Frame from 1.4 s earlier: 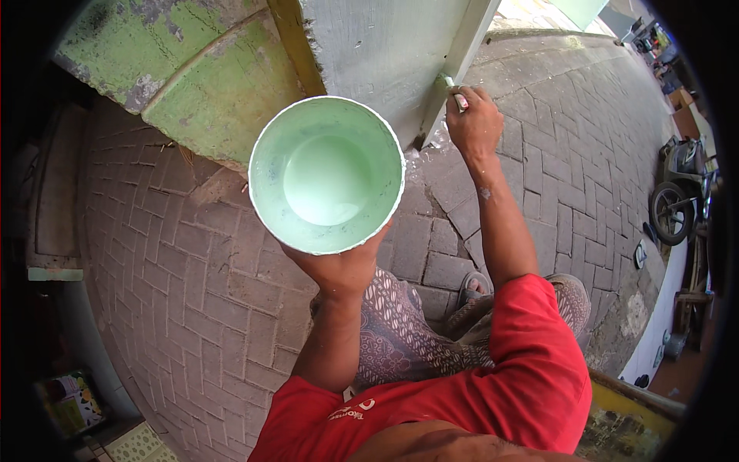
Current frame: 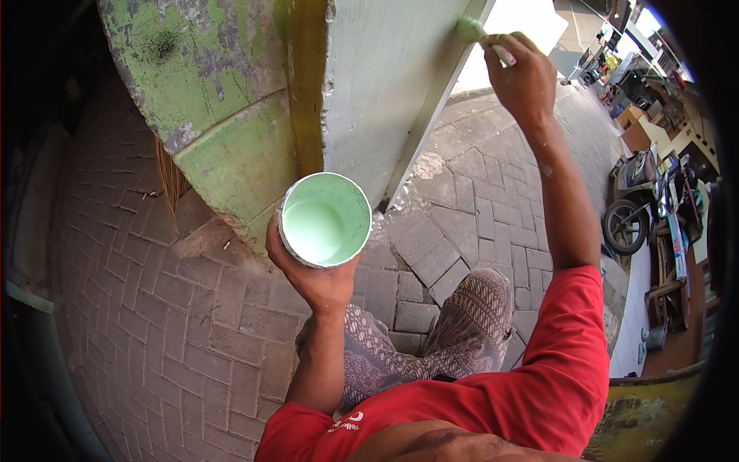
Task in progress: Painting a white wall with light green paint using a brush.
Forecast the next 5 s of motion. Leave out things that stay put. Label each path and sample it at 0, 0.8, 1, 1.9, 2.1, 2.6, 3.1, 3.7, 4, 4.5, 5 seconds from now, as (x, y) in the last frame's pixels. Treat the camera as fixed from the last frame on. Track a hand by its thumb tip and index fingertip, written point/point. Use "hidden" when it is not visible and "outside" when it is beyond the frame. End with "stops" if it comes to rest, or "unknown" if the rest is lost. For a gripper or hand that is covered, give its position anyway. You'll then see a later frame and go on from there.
plastic tub of light green paint: (324, 221) (328, 223) (324, 224) (340, 220) (340, 221) (341, 223) (343, 221) (339, 218) (331, 224) (315, 224) (322, 225)
paintbrush with white handle: (486, 42) (494, 12) (467, 11) outside (462, 34) outside (543, 20) (470, 39) (485, 63) (457, 99) (454, 158)
right hand: (486, 45)/(487, 41) (486, 18)/(488, 12) (469, 37)/(464, 28) outside (466, 59)/(465, 54) outside (539, 27)/(544, 21) (479, 66)/(474, 57) (484, 81)/(485, 71) (458, 128)/(456, 119) (454, 167)/(456, 162)

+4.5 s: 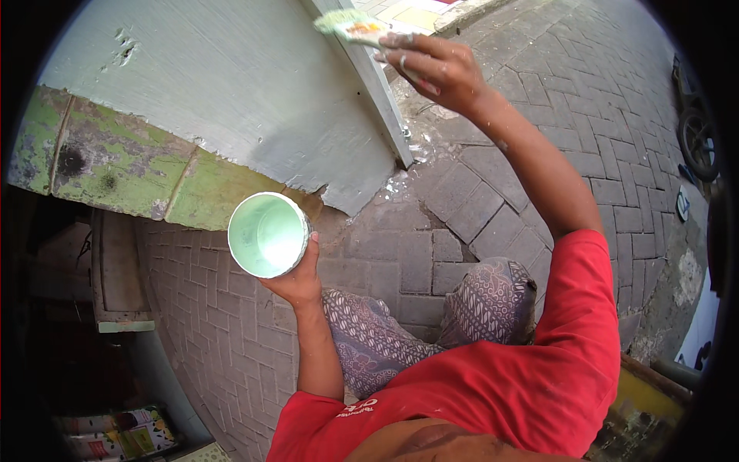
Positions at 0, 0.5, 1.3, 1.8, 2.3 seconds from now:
plastic tub of light green paint: (269, 234) (269, 236) (289, 230) stops
paintbrush with white handle: (372, 36) (432, 97) (420, 155) (395, 142) (376, 122)
left hand: (315, 235)/(259, 226) (314, 233)/(269, 223) (340, 230)/(284, 212) (332, 235)/(278, 215) (334, 233)/(281, 213)
right hand: (396, 66)/(380, 60) (436, 107)/(436, 101) (418, 159)/(423, 158) (397, 147)/(398, 146) (375, 131)/(379, 127)

